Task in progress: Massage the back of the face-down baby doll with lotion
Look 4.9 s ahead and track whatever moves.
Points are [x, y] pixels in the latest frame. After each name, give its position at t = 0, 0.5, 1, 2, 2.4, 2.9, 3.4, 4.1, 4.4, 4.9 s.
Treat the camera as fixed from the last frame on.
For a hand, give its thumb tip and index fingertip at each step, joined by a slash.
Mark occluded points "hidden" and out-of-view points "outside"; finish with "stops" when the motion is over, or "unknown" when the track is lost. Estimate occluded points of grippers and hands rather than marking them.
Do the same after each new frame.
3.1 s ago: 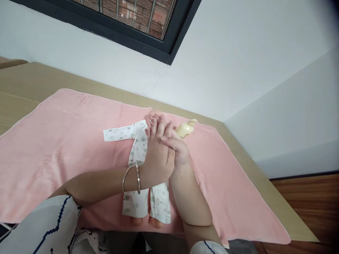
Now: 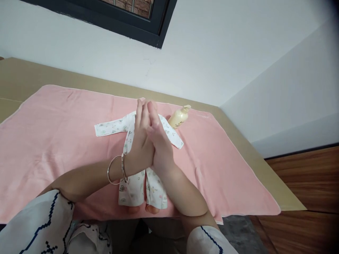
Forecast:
left hand: [155, 119]/[155, 97] [143, 109]/[144, 103] [139, 116]/[143, 113] [143, 121]/[144, 114] [147, 125]/[144, 117] [147, 124]/[145, 118] [145, 121]/[144, 116] [145, 121]/[145, 115] [145, 122]/[145, 116] [147, 122]/[149, 117]
right hand: [147, 124]/[148, 100] [147, 117]/[144, 109] [150, 120]/[149, 114] [148, 122]/[150, 115] [151, 120]/[150, 114] [150, 120]/[149, 116] [150, 121]/[148, 123] [151, 120]/[149, 123] [151, 119]/[149, 119] [153, 121]/[149, 120]

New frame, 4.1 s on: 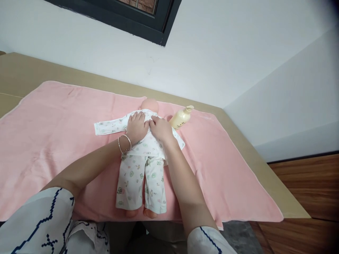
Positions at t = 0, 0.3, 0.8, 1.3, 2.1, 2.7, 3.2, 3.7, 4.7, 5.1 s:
right hand: [152, 120]/[150, 123] [152, 119]/[150, 118] [154, 121]/[150, 119] [153, 122]/[149, 120] [153, 121]/[150, 117] [152, 122]/[150, 119] [154, 120]/[150, 114] [153, 120]/[150, 115] stops

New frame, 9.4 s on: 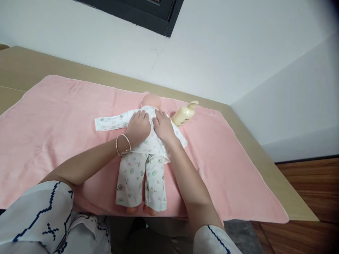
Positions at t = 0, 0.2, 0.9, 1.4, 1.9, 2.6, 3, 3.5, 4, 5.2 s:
left hand: [148, 122]/[148, 114] [146, 118]/[147, 111] [146, 118]/[147, 111] [146, 119]/[148, 111] [147, 118]/[149, 110] [144, 114]/[147, 110] [143, 114]/[148, 112] [145, 115]/[148, 112] [176, 117]/[179, 115] [170, 91]/[177, 97]
right hand: [155, 118]/[155, 110] [151, 123]/[151, 114] [156, 118]/[155, 112] [155, 118]/[155, 111] [155, 118]/[153, 110] [154, 118]/[152, 108] [155, 118]/[152, 108] [151, 120]/[148, 113] [189, 108]/[195, 95] [183, 110]/[193, 99]

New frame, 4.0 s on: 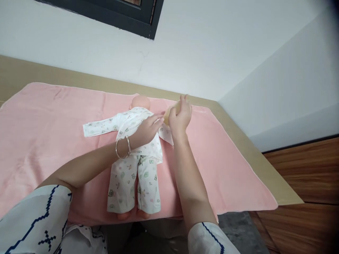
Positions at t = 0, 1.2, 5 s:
left hand: [162, 118]/[166, 115] [154, 93]/[163, 98] [160, 196]/[176, 114]

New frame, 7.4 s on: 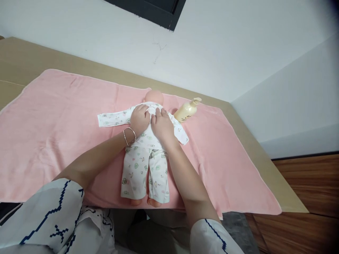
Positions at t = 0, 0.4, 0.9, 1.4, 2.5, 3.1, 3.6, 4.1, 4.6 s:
left hand: [146, 112]/[151, 107] [151, 113]/[151, 109] [152, 113]/[151, 106] [153, 115]/[154, 116] [150, 113]/[151, 107] [150, 114]/[152, 107] [152, 116]/[153, 109] [149, 112]/[152, 108] [151, 115]/[152, 114]
right hand: [153, 115]/[157, 108] [156, 112]/[157, 107] [159, 114]/[158, 107] [156, 113]/[155, 109] [157, 115]/[153, 115] [156, 114]/[156, 106] [156, 114]/[157, 106] [156, 115]/[154, 117] [157, 115]/[154, 111]

